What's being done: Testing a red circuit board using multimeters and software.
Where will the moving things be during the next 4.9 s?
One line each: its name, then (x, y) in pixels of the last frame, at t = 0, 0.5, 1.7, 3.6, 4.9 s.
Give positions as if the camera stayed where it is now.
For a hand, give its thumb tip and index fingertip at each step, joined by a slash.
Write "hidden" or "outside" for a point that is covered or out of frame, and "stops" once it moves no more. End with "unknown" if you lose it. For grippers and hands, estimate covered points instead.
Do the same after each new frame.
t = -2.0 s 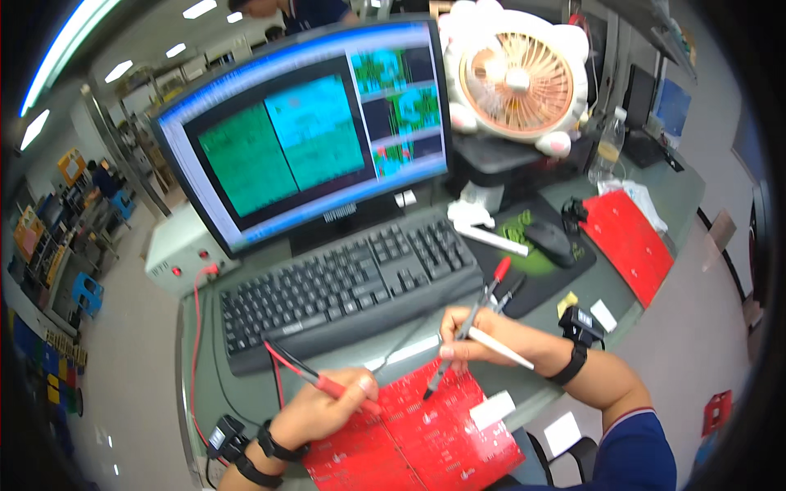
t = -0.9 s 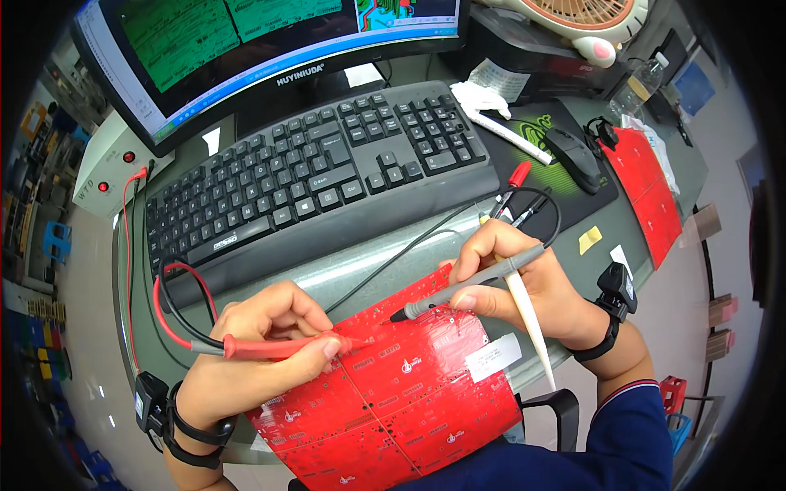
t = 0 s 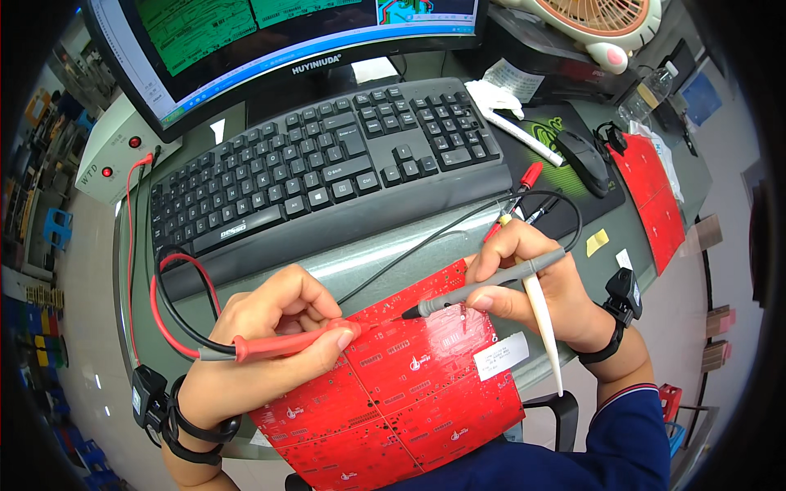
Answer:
grey multimeter probe: (489, 284) (488, 287) (519, 266) (525, 247) (511, 254)
white pen-like tool: (542, 314) (538, 319) (563, 306) (549, 295) (533, 299)
right hand: (472, 305)/(480, 280) (470, 312)/(479, 283) (497, 260)/(513, 258) (500, 249)/(515, 237) (485, 258)/(498, 253)

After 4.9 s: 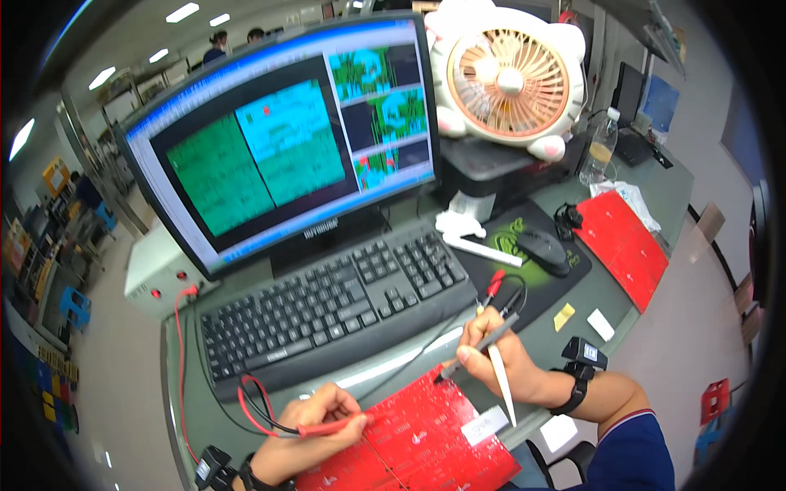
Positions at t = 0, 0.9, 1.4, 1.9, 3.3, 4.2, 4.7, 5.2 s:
left hand: (364, 421)/(350, 415) (363, 420)/(350, 414) (359, 418)/(345, 408) (358, 415)/(344, 408) (356, 419)/(344, 412) (358, 418)/(342, 409) (356, 419)/(340, 405) (354, 416)/(340, 403)

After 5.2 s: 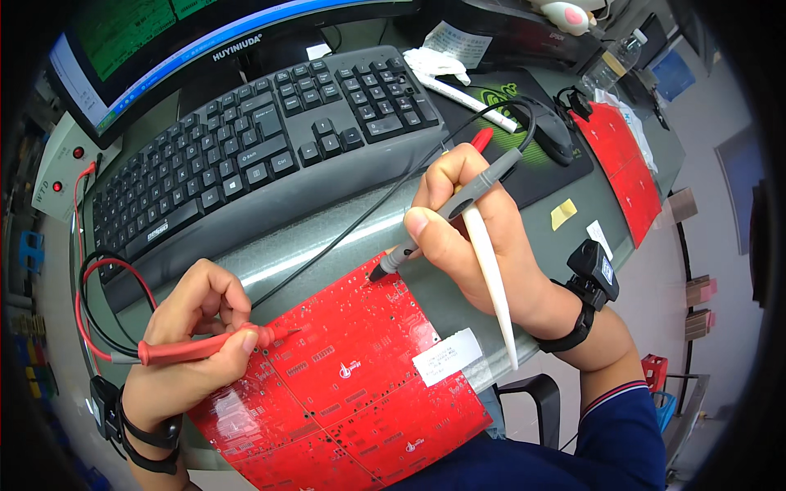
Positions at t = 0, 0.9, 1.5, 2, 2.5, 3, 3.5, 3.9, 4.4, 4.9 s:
red circuit board with white label: (335, 393) (335, 393) (335, 393) (335, 393) (343, 403) (301, 374) (208, 316) (189, 302) (203, 314) (211, 311)
red multimeter probe: (203, 349) (213, 350) (237, 338) (246, 328) (238, 333) (77, 303) (85, 311) (75, 317) (91, 329) (93, 338)
grey multimeter probe: (448, 211) (449, 214) (335, 201) (234, 270) (239, 281) (62, 262) (65, 268) (59, 278) (78, 293) (82, 307)
white pen-like tool: (490, 274) (481, 273) (372, 275) (289, 327) (421, 335) (532, 183) (459, 101) (488, 209) (441, 291) (439, 303)
left hand: (254, 334)/(234, 311) (261, 340)/(242, 316) (276, 338)/(271, 293) (300, 332)/(312, 331) (273, 330)/(289, 344) (65, 272)/(87, 269) (104, 299)/(127, 262) (89, 305)/(111, 269) (108, 318)/(131, 292) (111, 326)/(131, 305)
right hand: (409, 224)/(437, 209) (406, 226)/(430, 210) (301, 241)/(327, 214) (223, 315)/(247, 270) (371, 354)/(372, 325) (418, 199)/(408, 198) (337, 91)/(325, 133) (377, 196)/(337, 195) (344, 293)/(314, 198) (347, 293)/(320, 205)

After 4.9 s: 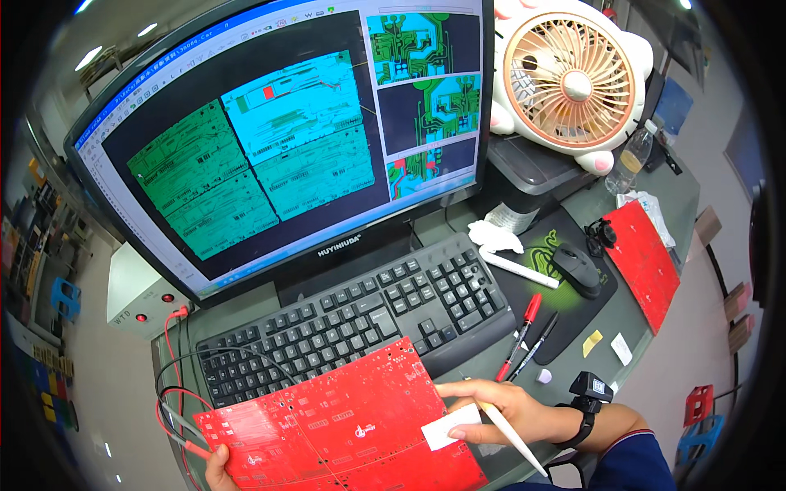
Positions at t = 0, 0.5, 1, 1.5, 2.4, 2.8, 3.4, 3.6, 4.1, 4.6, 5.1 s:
red circuit board with white label: (334, 442) (336, 439) (337, 435) (341, 436) (341, 435) (341, 434) (341, 435) (342, 435) (340, 436) (340, 434) (261, 399)
right hand: (454, 434)/(433, 384) (457, 433)/(437, 385) (457, 431)/(438, 381) (459, 428)/(440, 378) (458, 430)/(437, 381) (459, 427)/(438, 381) (462, 425)/(438, 381) (461, 425)/(438, 380) (464, 423)/(439, 379) (467, 418)/(438, 378) (464, 394)/(442, 371)

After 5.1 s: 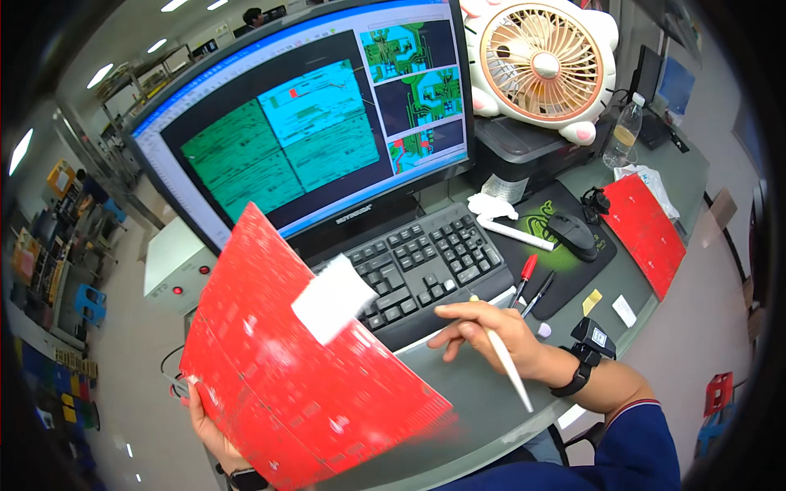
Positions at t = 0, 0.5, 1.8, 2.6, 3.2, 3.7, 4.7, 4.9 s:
red circuit board with white label: (282, 362) (226, 337) (403, 408) (404, 385) (420, 375) (419, 365) stops
red multimeter probe: hidden hidden (277, 434) (277, 413) (301, 436) (297, 428) (292, 429) (290, 426)
grey multimeter probe: hidden hidden (262, 398) (259, 385) (291, 408) (289, 402) (281, 403) (280, 400)
white pen-like tool: (507, 365) (381, 376) (414, 345) (534, 309) (558, 299) stops
left hand: (192, 382)/(209, 357) (166, 386)/(179, 358) (255, 413)/(295, 400) (297, 404)/(318, 381) (339, 428)/(330, 414) (333, 426)/(331, 410) (327, 426)/(328, 409) (325, 423)/(324, 409)
right hand: (460, 335)/(439, 312) (361, 359)/(346, 352) (376, 360)/(380, 332) (478, 304)/(462, 298) (504, 291)/(491, 284) (504, 290)/(491, 283) (503, 295)/(490, 291) (500, 292)/(488, 290)

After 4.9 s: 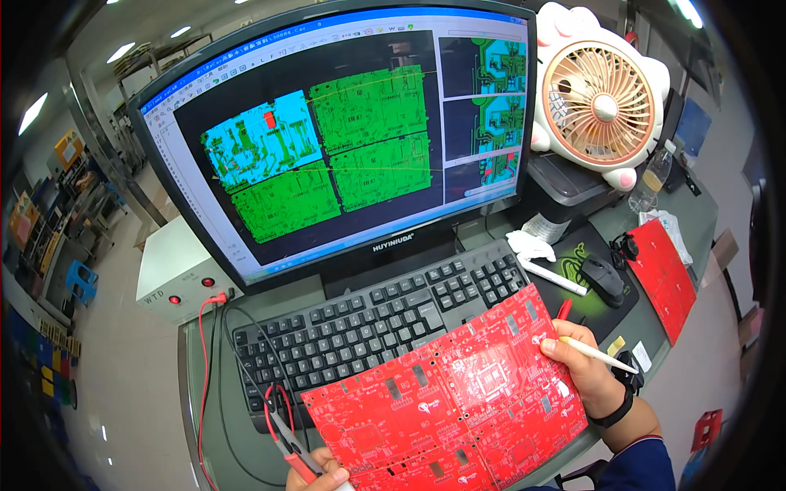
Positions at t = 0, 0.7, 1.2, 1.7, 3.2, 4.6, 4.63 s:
right hand: (544, 342)/(529, 337) (546, 346)/(531, 340) (546, 336)/(536, 328) (554, 340)/(545, 329) (550, 341)/(536, 321) stops

